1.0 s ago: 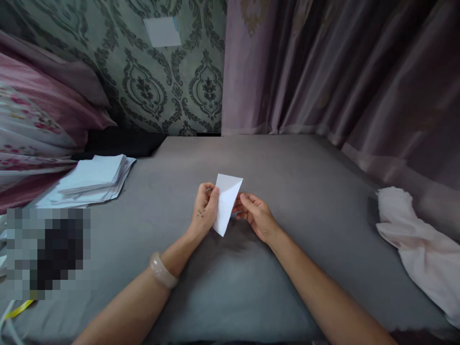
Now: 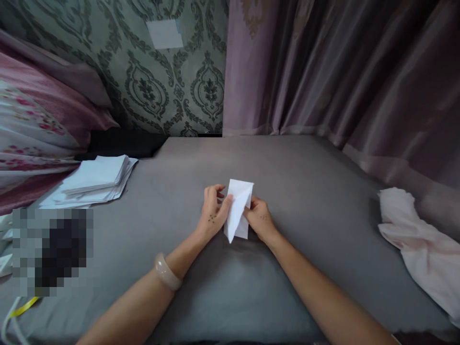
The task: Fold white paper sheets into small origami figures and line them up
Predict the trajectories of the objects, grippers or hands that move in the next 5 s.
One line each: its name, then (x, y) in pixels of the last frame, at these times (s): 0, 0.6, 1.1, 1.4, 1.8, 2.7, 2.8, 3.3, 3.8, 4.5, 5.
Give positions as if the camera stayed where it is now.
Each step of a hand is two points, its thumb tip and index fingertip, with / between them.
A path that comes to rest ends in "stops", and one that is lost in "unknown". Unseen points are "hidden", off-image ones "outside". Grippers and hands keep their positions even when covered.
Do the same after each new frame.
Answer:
white origami paper: (239, 208) (234, 203) (224, 197) (225, 197) (226, 196) (229, 191) stops
left hand: (231, 196)/(227, 190) (226, 196)/(225, 194) (217, 195)/(209, 190) (213, 199)/(209, 178) (228, 212)/(232, 210) (235, 205)/(233, 208) (236, 203)/(233, 207) (239, 202)/(233, 205) (238, 202)/(234, 205) (236, 202)/(232, 206) (232, 202)/(226, 201)
right hand: (235, 202)/(234, 200) (240, 197)/(247, 189) (243, 204)/(232, 199) (246, 206)/(240, 203) (248, 207)/(242, 205) (249, 208)/(247, 210) (249, 208)/(248, 209) (251, 207)/(251, 209) (262, 208)/(255, 205) (251, 206)/(250, 207) (250, 212)/(238, 211)

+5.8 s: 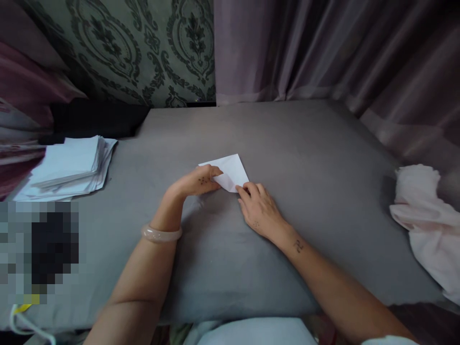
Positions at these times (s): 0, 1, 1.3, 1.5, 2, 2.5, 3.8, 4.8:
left hand: (221, 186)/(225, 187) (233, 189)/(235, 193) (234, 190)/(237, 193) (233, 190)/(236, 192) (233, 191)/(238, 192) (236, 197)/(244, 197) (232, 189)/(234, 188) (227, 191)/(236, 185)
right hand: (240, 200)/(236, 189) (252, 197)/(242, 194) (250, 190)/(247, 197) (250, 184)/(249, 195) (249, 189)/(250, 195) (253, 190)/(254, 194) (259, 186)/(255, 186) (253, 191)/(243, 188)

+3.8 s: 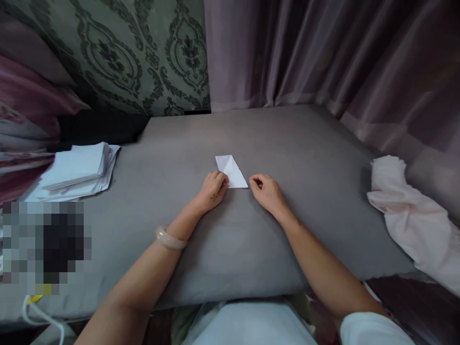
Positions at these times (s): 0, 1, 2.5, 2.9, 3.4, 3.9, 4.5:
white origami paper: (231, 172) (217, 166) (225, 170) (225, 170) (222, 170) (222, 171) (227, 170)
left hand: (227, 185)/(229, 184) (222, 185)/(230, 179) (231, 181)/(223, 186) (231, 181)/(224, 186) (228, 185)/(226, 184) (209, 180)/(208, 184) (225, 175)/(233, 177)
right hand: (251, 181)/(248, 182) (245, 184)/(236, 182) (246, 185)/(245, 187) (253, 186)/(250, 184) (242, 188)/(234, 188) (241, 189)/(230, 186) (241, 191)/(230, 187)

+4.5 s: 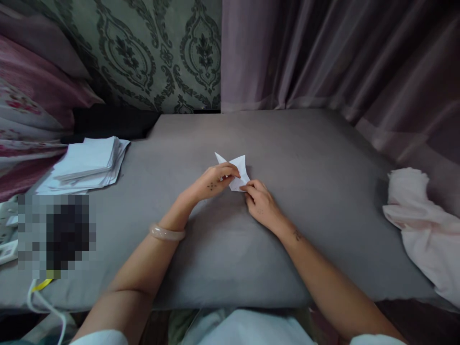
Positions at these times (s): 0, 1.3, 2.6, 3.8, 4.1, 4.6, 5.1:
left hand: (233, 177)/(241, 180) (237, 188)/(229, 185) (241, 190)/(240, 190) (248, 188)/(240, 189) (241, 189)/(241, 191) (243, 190)/(239, 191) (238, 192)/(236, 192)
right hand: (248, 194)/(237, 189) (245, 194)/(237, 190) (253, 184)/(245, 182) (256, 185)/(247, 184) (256, 185)/(247, 185) stops

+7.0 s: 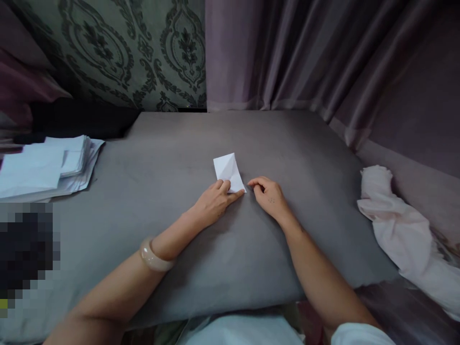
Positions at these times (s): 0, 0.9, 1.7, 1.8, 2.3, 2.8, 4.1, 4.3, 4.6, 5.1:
white origami paper: (229, 172) (227, 172) (223, 171) (223, 165) (220, 178) (221, 176) (222, 177) (221, 176) (227, 176) (234, 175)
left hand: (230, 199)/(245, 191) (216, 199)/(225, 197) (215, 186)/(211, 173) (213, 184)/(204, 165) (221, 198)/(223, 199) (226, 189)/(224, 189) (218, 193)/(218, 175) (210, 189)/(214, 187) (219, 183)/(224, 177) (230, 192)/(233, 193)
right hand: (258, 186)/(247, 185) (233, 202)/(224, 195) (240, 183)/(235, 182) (243, 184)/(233, 183) (241, 196)/(237, 196) (246, 193)/(245, 195) (244, 195)/(235, 193) (243, 195)/(233, 192) (242, 196)/(232, 192) (242, 197)/(237, 196)

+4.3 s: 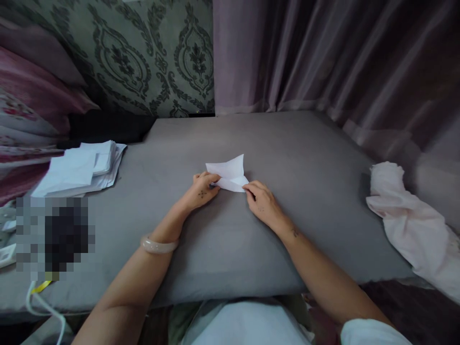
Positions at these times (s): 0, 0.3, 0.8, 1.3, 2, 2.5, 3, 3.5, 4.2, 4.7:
white origami paper: (229, 174) (234, 174) (240, 173) (240, 174) (241, 175) (239, 174) (239, 174) (242, 175) (238, 161) (229, 175)
left hand: (218, 187)/(222, 185) (227, 180)/(231, 174) (237, 189)/(239, 190) (236, 192)/(242, 191) (231, 196)/(248, 192) (228, 196)/(241, 194) (227, 198)/(238, 196) (230, 197)/(242, 193) (226, 182)/(220, 168) (230, 192)/(233, 193)
right hand: (249, 192)/(240, 189) (249, 193)/(239, 189) (249, 193)/(244, 193) (253, 187)/(254, 193) (262, 182)/(260, 181) (247, 190)/(247, 184) (246, 191)/(248, 183) (261, 191)/(259, 185) (253, 180)/(247, 181) (247, 192)/(245, 193)

